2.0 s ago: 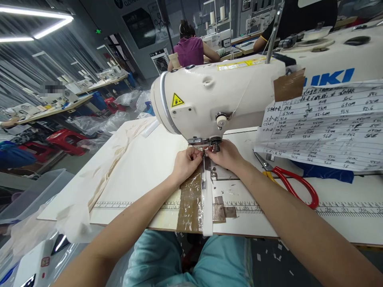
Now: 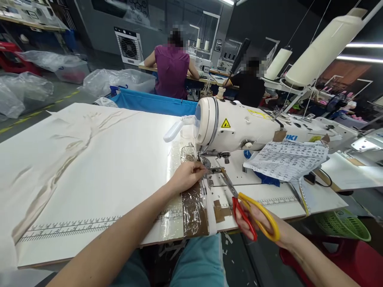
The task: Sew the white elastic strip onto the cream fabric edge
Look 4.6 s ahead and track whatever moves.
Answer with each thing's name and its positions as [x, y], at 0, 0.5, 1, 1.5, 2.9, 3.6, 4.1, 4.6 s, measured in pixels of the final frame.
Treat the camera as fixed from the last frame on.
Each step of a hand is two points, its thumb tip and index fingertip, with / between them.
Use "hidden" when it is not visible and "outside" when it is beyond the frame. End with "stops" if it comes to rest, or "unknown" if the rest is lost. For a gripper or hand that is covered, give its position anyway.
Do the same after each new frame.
red and yellow handled scissors: [244, 204] [230, 200] [246, 187] [249, 182] stops
left hand: [208, 170]/[208, 175] [208, 174]/[206, 180] [198, 164]/[198, 167] stops
right hand: [250, 205]/[241, 220] [225, 194]/[233, 214] [241, 188]/[254, 197] [214, 162]/[211, 164] [203, 160]/[202, 164] stops

